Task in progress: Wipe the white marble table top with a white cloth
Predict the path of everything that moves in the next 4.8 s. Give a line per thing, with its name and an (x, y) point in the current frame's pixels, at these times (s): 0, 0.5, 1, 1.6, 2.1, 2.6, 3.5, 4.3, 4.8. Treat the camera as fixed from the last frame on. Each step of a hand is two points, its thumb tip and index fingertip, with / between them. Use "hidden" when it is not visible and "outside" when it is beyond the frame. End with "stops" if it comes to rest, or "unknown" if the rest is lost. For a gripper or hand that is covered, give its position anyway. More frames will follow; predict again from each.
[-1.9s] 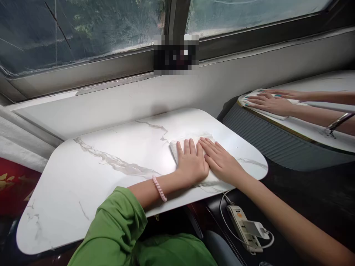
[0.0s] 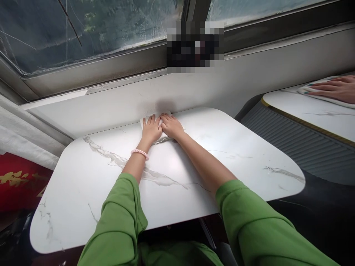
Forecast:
white cloth: (158, 129) (159, 135) (171, 173) (177, 191) (161, 173) (135, 138) (129, 136) (134, 200) (124, 178)
left hand: (159, 125)/(159, 117) (161, 134)/(160, 125) (177, 171)/(173, 154) (183, 191)/(177, 168) (163, 167)/(162, 152) (135, 133)/(136, 126) (130, 132)/(131, 125) (133, 194)/(135, 174) (122, 172)/(125, 158)
right hand: (163, 123)/(160, 117) (165, 132)/(162, 124) (178, 167)/(171, 152) (182, 185)/(173, 164) (166, 167)/(161, 151) (137, 134)/(137, 126) (133, 132)/(132, 124) (135, 196)/(134, 172) (125, 174)/(123, 157)

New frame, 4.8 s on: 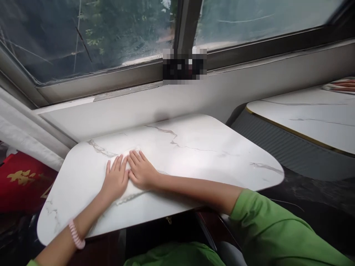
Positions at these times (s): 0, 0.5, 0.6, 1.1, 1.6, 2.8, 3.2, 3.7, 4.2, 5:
white cloth: (128, 176) (115, 146) (115, 145) (114, 166) (111, 204) (104, 149) (102, 174) (99, 214) (84, 174) (84, 152)
left hand: (126, 170)/(128, 157) (114, 141)/(116, 135) (113, 140)/(115, 135) (113, 163)/(115, 152) (107, 202)/(109, 181) (101, 146)/(103, 139) (98, 171)/(101, 159) (94, 212)/(94, 189) (82, 171)/(85, 160) (81, 148)/(84, 142)
right hand: (128, 171)/(127, 157) (116, 141)/(116, 134) (116, 141)/(116, 134) (115, 163)/(115, 151) (108, 203)/(104, 181) (103, 145)/(104, 137) (99, 171)/(100, 157) (93, 217)/(91, 191) (81, 173)/(82, 158) (81, 149)/(83, 141)

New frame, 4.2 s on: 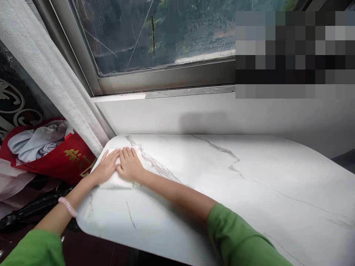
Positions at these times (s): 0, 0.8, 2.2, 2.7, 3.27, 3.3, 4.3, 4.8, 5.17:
white cloth: (119, 167) (121, 144) (98, 192) (121, 146) (123, 145) (122, 145) (135, 220) (140, 156) (144, 145)
left hand: (118, 163)/(122, 152) (120, 139)/(123, 133) (94, 186)/(100, 171) (122, 141)/(125, 135) (122, 141)/(125, 136) (122, 142)/(125, 136) (127, 215)/(133, 193) (137, 150)/(141, 143) (142, 140)/(144, 133)
right hand: (118, 165)/(121, 150) (119, 140)/(122, 132) (93, 189)/(101, 169) (120, 142)/(125, 133) (123, 142)/(126, 133) (122, 142)/(125, 134) (128, 221)/(126, 190) (139, 152)/(140, 141) (144, 140)/(144, 133)

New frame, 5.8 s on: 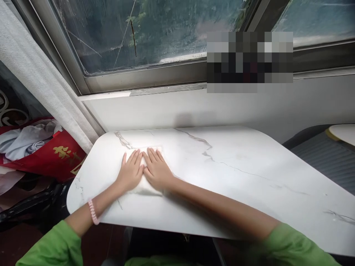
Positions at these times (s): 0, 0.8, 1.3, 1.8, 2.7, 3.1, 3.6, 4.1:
white cloth: (144, 171) (156, 173) (157, 139) (158, 145) (199, 200) (189, 156) (188, 139) (190, 146)
left hand: (141, 164)/(143, 154) (153, 166)/(155, 154) (155, 133)/(157, 128) (157, 141)/(158, 134) (200, 196)/(195, 175) (190, 151)/(188, 140) (187, 133)/(187, 127) (190, 142)/(189, 134)
right hand: (143, 167)/(142, 153) (156, 169)/(154, 154) (158, 135)/(157, 127) (159, 142)/(157, 133) (198, 195)/(195, 171) (193, 149)/(188, 140) (190, 132)/(185, 127) (193, 141)/(188, 134)

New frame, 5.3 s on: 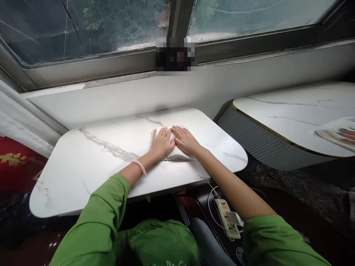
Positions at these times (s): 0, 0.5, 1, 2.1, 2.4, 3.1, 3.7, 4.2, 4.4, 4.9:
white cloth: (173, 145) (166, 119) (178, 142) (181, 121) (179, 118) (216, 148) (218, 146) (196, 120) (192, 116) (195, 118)
left hand: (173, 138)/(171, 130) (164, 115)/(162, 111) (181, 138)/(175, 128) (183, 116)/(179, 109) (180, 112)/(176, 107) (219, 141)/(210, 130) (223, 140)/(214, 128) (197, 115)/(193, 109) (193, 110)/(191, 105) (195, 113)/(192, 108)
right hand: (175, 138)/(170, 130) (167, 114)/(161, 110) (180, 136)/(173, 130) (182, 110)/(177, 110) (180, 108)/(175, 107) (219, 139)/(211, 132) (222, 136)/(213, 130) (196, 113)/(191, 109) (193, 109)/(188, 105) (195, 112)/(191, 107)

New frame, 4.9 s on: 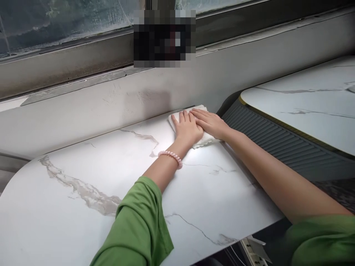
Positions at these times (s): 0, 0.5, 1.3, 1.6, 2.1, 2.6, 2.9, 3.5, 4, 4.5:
white cloth: (195, 127) (243, 196) (192, 155) (169, 131) (166, 131) (194, 186) (198, 216) (148, 151) (140, 141) (159, 212)
left hand: (196, 122)/(190, 113) (253, 193)/(237, 165) (196, 150)/(190, 134) (171, 125)/(167, 117) (169, 127)/(164, 118) (202, 185)/(191, 160) (212, 219)/(199, 184) (149, 146)/(147, 136) (138, 134)/(138, 126) (169, 212)/(161, 180)
right hand: (195, 119)/(188, 112) (249, 188)/(235, 162) (194, 144)/(187, 133) (170, 122)/(166, 116) (168, 124)/(164, 117) (198, 177)/(187, 157) (206, 208)/(199, 183) (149, 144)/(145, 134) (141, 133)/(138, 125) (165, 204)/(154, 178)

